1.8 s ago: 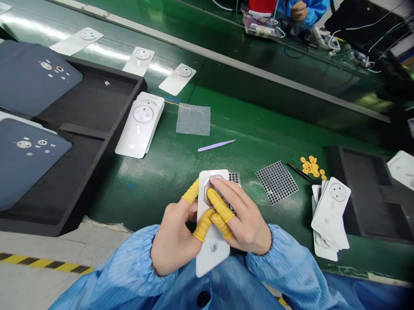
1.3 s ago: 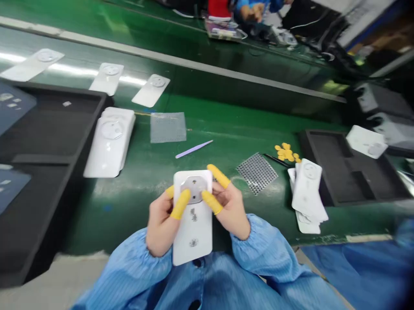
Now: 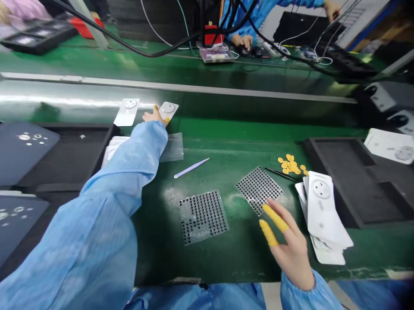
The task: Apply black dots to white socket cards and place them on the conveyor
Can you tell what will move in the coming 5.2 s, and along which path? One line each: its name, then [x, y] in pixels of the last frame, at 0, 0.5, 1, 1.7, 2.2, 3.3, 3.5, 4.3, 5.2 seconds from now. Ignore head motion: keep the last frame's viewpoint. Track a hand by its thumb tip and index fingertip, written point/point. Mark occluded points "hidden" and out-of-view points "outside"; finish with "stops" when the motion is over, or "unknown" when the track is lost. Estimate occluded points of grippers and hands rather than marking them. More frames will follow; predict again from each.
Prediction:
white phone back cover: [166, 113] [161, 117] [157, 112] [174, 232] [167, 224] [163, 237] [166, 236] [146, 245] [170, 248]
clear sheet of black dot stickers: [203, 217] [201, 224] [200, 221] [189, 232] [190, 227] [196, 212] [196, 212] [195, 219] [196, 232]
left hand: [171, 113]/[168, 109] [175, 111]/[172, 106] [157, 115]/[143, 98] [190, 239]/[190, 225] [180, 232]/[182, 223] [185, 256]/[165, 218] [185, 254]/[172, 220] [155, 224]/[159, 218] [178, 232]/[185, 224]
right hand: [266, 226]/[267, 208] [225, 228]/[219, 215] [213, 235]/[205, 233] [193, 237]/[185, 235] [194, 223]/[189, 221] [181, 245]/[173, 232] [186, 244]/[173, 230] [195, 236]/[184, 225] [183, 224]/[177, 222]

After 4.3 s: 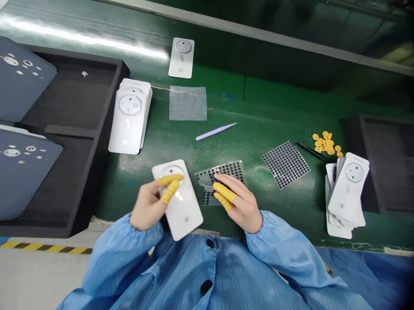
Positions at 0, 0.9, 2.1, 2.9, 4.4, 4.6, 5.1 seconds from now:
white phone back cover: [177, 199] [200, 205] [207, 205] [211, 204] [356, 187] stops
white phone back cover: [182, 58] [182, 58] [182, 58] [182, 58] [191, 170] [205, 185] [204, 182]
clear sheet of black dot stickers: [221, 183] [221, 195] hidden hidden [225, 182] [216, 188] [216, 190]
left hand: [181, 181]/[180, 177] [202, 192]/[208, 186] [201, 208]/[201, 212] [216, 189]/[211, 180] [200, 183]/[197, 178] [218, 191]/[214, 193] [207, 195]/[213, 192]
right hand: [219, 198]/[212, 186] [210, 186]/[204, 183] [216, 206]/[205, 192] [210, 185]/[224, 154] [232, 202]/[231, 188] [223, 203]/[219, 191] [215, 189]/[211, 186]

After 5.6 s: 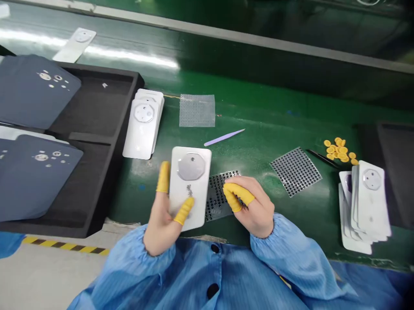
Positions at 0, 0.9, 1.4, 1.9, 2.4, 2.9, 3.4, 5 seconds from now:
white phone back cover: [189, 188] [211, 194] [181, 201] [204, 208] [202, 208] [206, 209] [212, 209] [372, 200]
clear sheet of black dot stickers: [222, 195] [222, 195] [221, 194] [220, 192] [218, 198] [229, 190] stops
left hand: [191, 198]/[164, 164] [217, 211]/[205, 177] [187, 181]/[175, 175] [214, 198]/[214, 192] [210, 197]/[211, 189] [208, 205]/[202, 182] [216, 212]/[216, 184] unknown
right hand: [228, 194]/[225, 188] [224, 204]/[216, 183] [222, 201]/[227, 174] [225, 202]/[220, 190] [224, 185]/[220, 185] [217, 192]/[206, 186] [214, 208]/[206, 189] [393, 199]/outside

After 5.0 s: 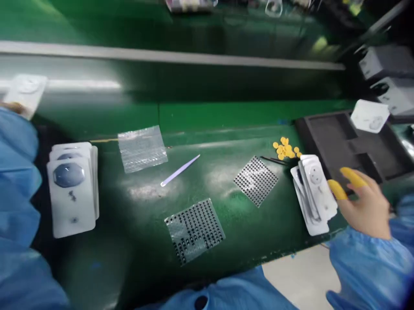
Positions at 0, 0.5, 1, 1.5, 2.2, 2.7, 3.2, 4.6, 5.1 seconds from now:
white phone back cover: hidden hidden [153, 256] [172, 254] [155, 250] [163, 271] [171, 262] [159, 280] [146, 258]
clear sheet of black dot stickers: [195, 230] [195, 230] [186, 242] [191, 250] [198, 223] [198, 223] [198, 223] [198, 223] [192, 236]
right hand: [335, 186]/[348, 171] [234, 227]/[231, 207] [198, 252]/[185, 250] [191, 246]/[176, 245] [187, 247]/[175, 248] [181, 269]/[173, 253] [190, 253]/[172, 247] [185, 253]/[179, 231] [198, 236]/[187, 234]

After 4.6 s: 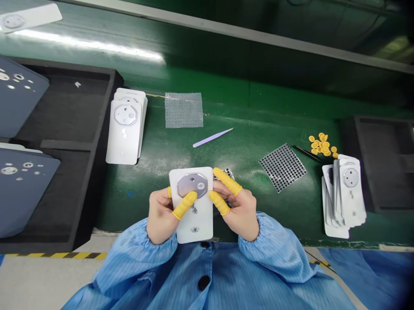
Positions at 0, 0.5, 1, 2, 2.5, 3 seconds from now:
white phone back cover: [193, 204] [172, 197] [198, 212] [159, 203] [192, 213] [195, 217]
clear sheet of black dot stickers: [226, 177] [216, 189] [220, 187] [214, 194] stops
left hand: [195, 196]/[194, 195] [174, 183]/[173, 171] [204, 203]/[207, 194] [155, 193]/[122, 163] [188, 209]/[193, 194] [189, 208]/[192, 213]
right hand: [211, 198]/[212, 176] [218, 195]/[213, 186] [212, 198]/[202, 192] [210, 188]/[203, 183] [196, 218]/[191, 197] [202, 209]/[195, 189]

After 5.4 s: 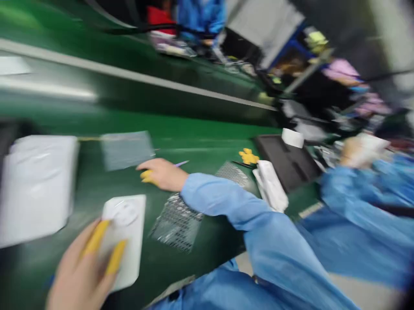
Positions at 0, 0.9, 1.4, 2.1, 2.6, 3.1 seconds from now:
white phone back cover: [122, 241] [123, 234] [124, 233] [126, 233] [125, 233] [121, 234]
purple tweezers: [176, 165] [163, 194] [162, 200] [149, 197] [158, 187] [168, 176]
left hand: [117, 252]/[118, 229] [115, 244]/[119, 235] [115, 244]/[117, 246] [119, 244]/[120, 243] [120, 242]/[125, 222] [119, 238]/[118, 227]
right hand: [142, 180]/[145, 178] [140, 202]/[126, 203] [149, 204]/[134, 212] [148, 204]/[134, 213] [153, 191]/[148, 193] [140, 200]/[134, 200]

